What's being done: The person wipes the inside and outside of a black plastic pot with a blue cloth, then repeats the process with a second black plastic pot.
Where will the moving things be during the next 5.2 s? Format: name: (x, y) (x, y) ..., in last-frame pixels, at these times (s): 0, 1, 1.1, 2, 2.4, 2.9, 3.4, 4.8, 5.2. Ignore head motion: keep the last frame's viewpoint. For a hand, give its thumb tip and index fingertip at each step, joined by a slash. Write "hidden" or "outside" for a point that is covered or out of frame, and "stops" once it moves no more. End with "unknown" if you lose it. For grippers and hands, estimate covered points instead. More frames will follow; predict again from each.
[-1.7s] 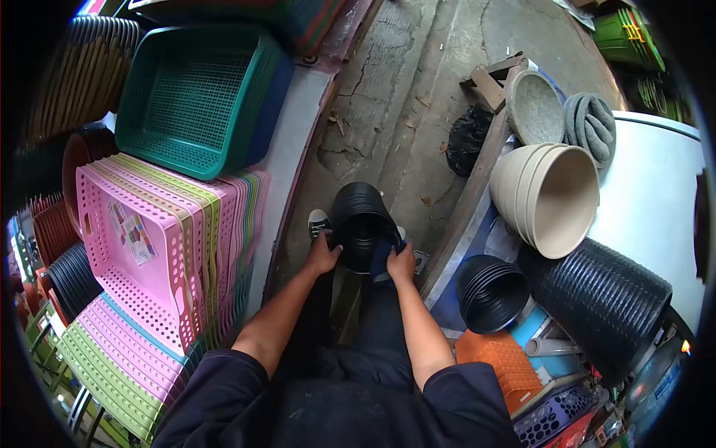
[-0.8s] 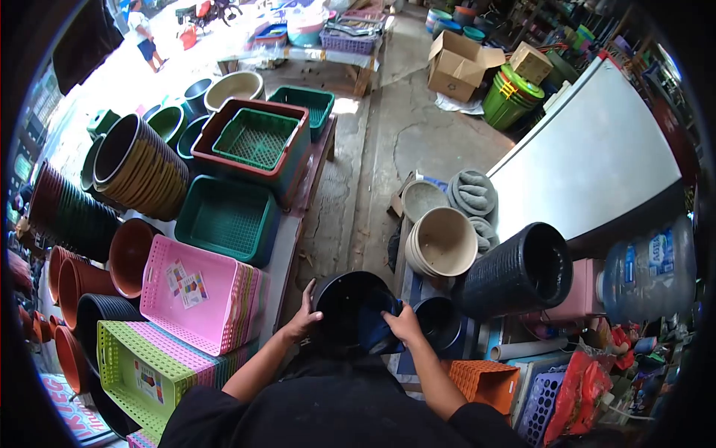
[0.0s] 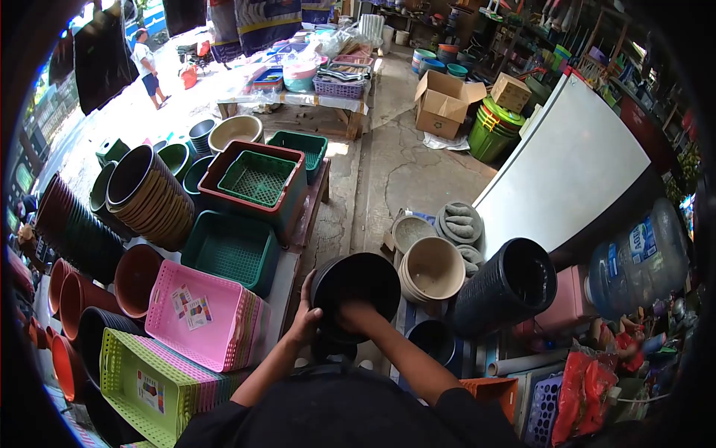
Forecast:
blue cloth: hidden (389, 268) (416, 275) (345, 336) (366, 323) (339, 342) (404, 301) (427, 313) (453, 364)
black plastic pot: (355, 295) (353, 292) (339, 288) (350, 306) (360, 345) (348, 344) (344, 303) (380, 330) (420, 322)
left hand: (320, 313)/(314, 272) (331, 307)/(316, 278) (308, 302)/(303, 278) (310, 311)/(344, 328) (347, 357)/(341, 353) (319, 320)/(336, 333) (291, 296)/(324, 293) (375, 324)/(377, 320) (424, 340)/(421, 337)
right hand: (338, 319)/(337, 310) (398, 266)/(381, 262) (439, 270)/(426, 262) (344, 349)/(339, 327) (375, 343)/(367, 317) (355, 354)/(340, 321) (379, 332)/(377, 312) (426, 319)/(414, 320) (461, 376)/(453, 367)

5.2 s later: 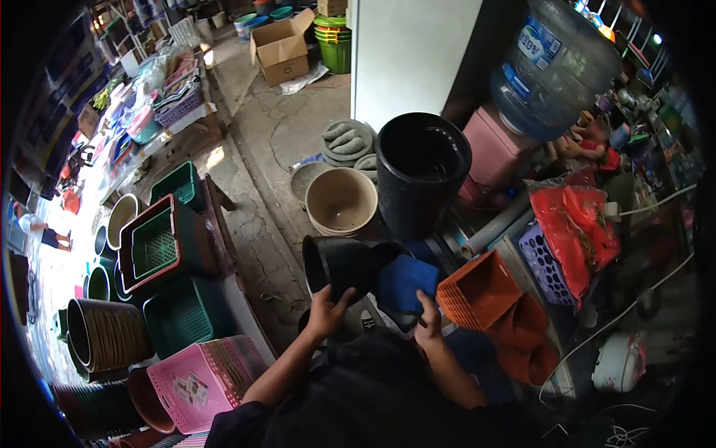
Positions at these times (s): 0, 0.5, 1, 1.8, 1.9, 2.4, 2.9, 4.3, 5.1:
blue cloth: (406, 286) (443, 318) (418, 325) (333, 323) (333, 327) (335, 327) (331, 327) hidden (242, 287)
black plastic pot: (341, 269) (387, 268) stops
black plastic pot: (311, 324) (311, 324) (311, 324) (314, 326) (314, 325) (316, 326) (308, 328) (257, 290) (255, 304)
left hand: (349, 288)/(348, 284) (389, 303)/(403, 293) (395, 305)/(401, 291) (304, 348)/(297, 344) (301, 343)/(293, 340) (308, 339)/(301, 339) (282, 332)/(284, 327) (233, 324)/(220, 298) (243, 333)/(223, 309)
right hand: (422, 292)/(410, 287) (446, 335)/(450, 324) (422, 340)/(423, 329) (333, 322)/(336, 310) (334, 320)/(336, 309) (333, 317)/(338, 311) (330, 312)/(331, 306) (263, 322)/(258, 317) (245, 293)/(238, 304)

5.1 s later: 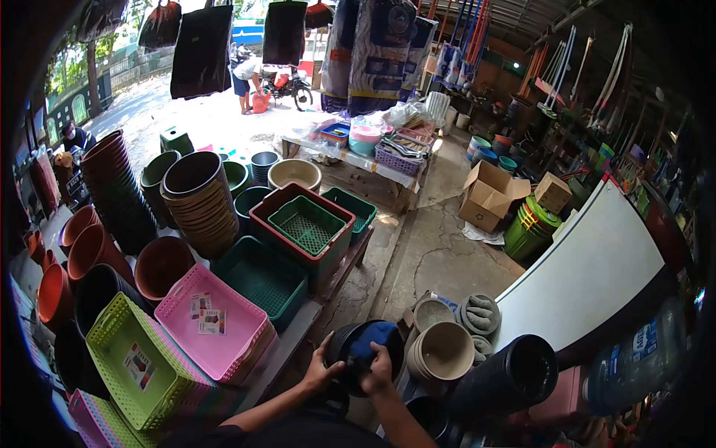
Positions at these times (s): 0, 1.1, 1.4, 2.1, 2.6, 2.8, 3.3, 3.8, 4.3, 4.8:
blue cloth: (370, 340) (347, 381) (375, 380) (369, 375) (396, 330) (411, 341) (361, 327) (424, 376) outside outside
black plastic pot: (364, 357) (364, 353) (372, 355) (364, 366) (369, 373) (355, 340) (365, 367) (378, 374) (423, 399) (419, 418)
left hand: (344, 365)/(335, 333) (327, 350)/(341, 345) (348, 386)/(340, 347) (344, 354)/(351, 361) (330, 351)/(343, 363) (303, 337)/(329, 332) (351, 359)/(353, 370) (369, 362)/(373, 367) (414, 424)/(417, 420) (393, 432)/(396, 428)
right hand: (368, 346)/(353, 344) (365, 399)/(355, 384) (390, 392)/(379, 381) (360, 412)/(352, 384) (402, 348)/(392, 347) (373, 364)/(382, 348) (363, 348)/(366, 325) (416, 390)/(415, 380) outside outside

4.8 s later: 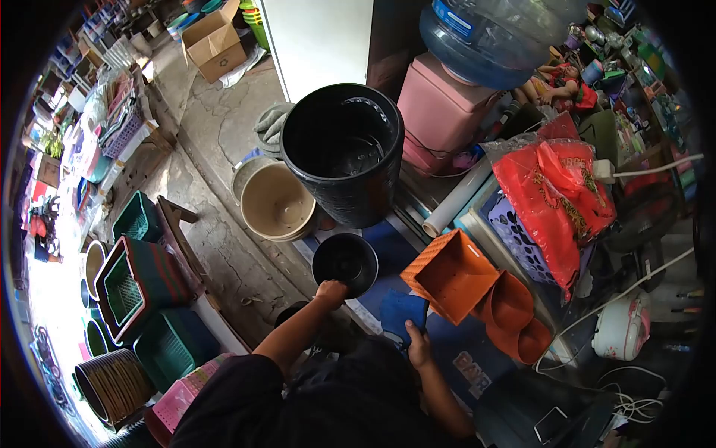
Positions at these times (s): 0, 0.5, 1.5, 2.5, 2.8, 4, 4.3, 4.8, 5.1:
blue cloth: (403, 316) (360, 324) (314, 321) (271, 329) (259, 325) hidden hidden (195, 330) (224, 349)
black plastic pot: (293, 318) (293, 318) (293, 327) (252, 348) (242, 346) (220, 317) (222, 321) (209, 339) (195, 341)
left hand: (344, 302)/(341, 295) (321, 326)/(319, 313) (295, 345)/(283, 343) (243, 366)/(234, 346) (224, 370)/(225, 342) (203, 364)/(189, 327) (207, 362)/(191, 329) (213, 362)/(195, 336) (188, 377)/(175, 345)
right hand: (409, 321)/(398, 315) (362, 316)/(357, 318) (312, 314)/(316, 307) (277, 324)/(267, 310) (264, 320)/(258, 307) (231, 342)/(231, 334) (259, 323)/(251, 309) (195, 340)/(198, 347) (236, 362)/(225, 347)

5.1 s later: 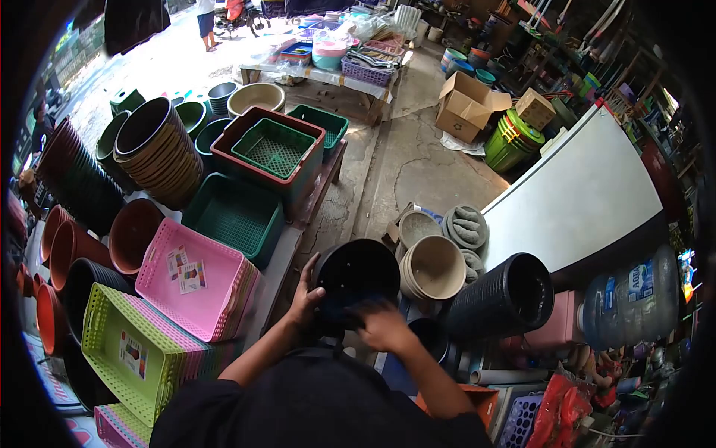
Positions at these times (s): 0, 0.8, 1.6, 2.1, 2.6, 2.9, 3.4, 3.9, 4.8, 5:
blue cloth: (356, 308) (372, 308) (302, 328) (336, 249) (299, 305) (339, 265) (364, 285) (439, 343) (441, 405) (436, 393)
black plastic pot: (355, 281) (343, 291) (301, 308) (321, 307) (311, 286) (343, 311) (336, 292) (399, 309) (421, 342) (423, 342)
left hand: (324, 293)/(319, 255) (322, 302)/(298, 279) (278, 320)/(294, 324) (255, 310)/(278, 307) (263, 288)/(311, 278) (326, 321)/(335, 317) (330, 298)/(338, 297) (396, 337)/(395, 332) (406, 372)/(405, 363) (408, 367)/(415, 361)
right hand: (357, 325)/(355, 306) (362, 333)/(349, 324) (320, 353)/(300, 310) (344, 271)/(329, 275) (303, 325)/(313, 280) (349, 281)/(339, 280) (368, 301)/(389, 274) (451, 343)/(440, 335) (446, 410)/(439, 403) (443, 399)/(435, 393)

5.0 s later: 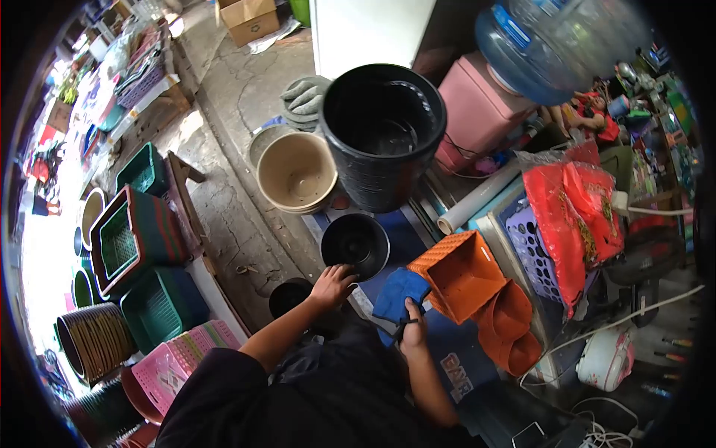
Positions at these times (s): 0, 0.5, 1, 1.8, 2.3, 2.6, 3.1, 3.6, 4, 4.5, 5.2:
blue cloth: (399, 297) (314, 306) (296, 291) (292, 289) (236, 295) (214, 296) (213, 309) (193, 299) (174, 289) (148, 274) (218, 324)
black plastic pot: (291, 299) (291, 299) (287, 304) (289, 306) (244, 313) (226, 321) (205, 307) (193, 307) (193, 318) stops
left hand: (355, 289)/(356, 278) (260, 348)/(259, 347) (276, 325)/(273, 323) (273, 314)/(270, 318) (220, 324)/(238, 311) (201, 339)/(226, 318) (188, 351)/(178, 314) (170, 363)/(158, 322) (169, 368)/(159, 327) (181, 361)/(177, 329) (210, 354)/(164, 340)
right hand: (410, 300)/(401, 295) (308, 300)/(313, 298) (299, 295)/(305, 289) (296, 293)/(301, 285) (246, 297)/(239, 284) (225, 297)/(213, 285) (214, 340)/(194, 324) (211, 330)/(206, 324) (216, 331)/(210, 316) (154, 293)/(154, 271) (231, 329)/(226, 327)

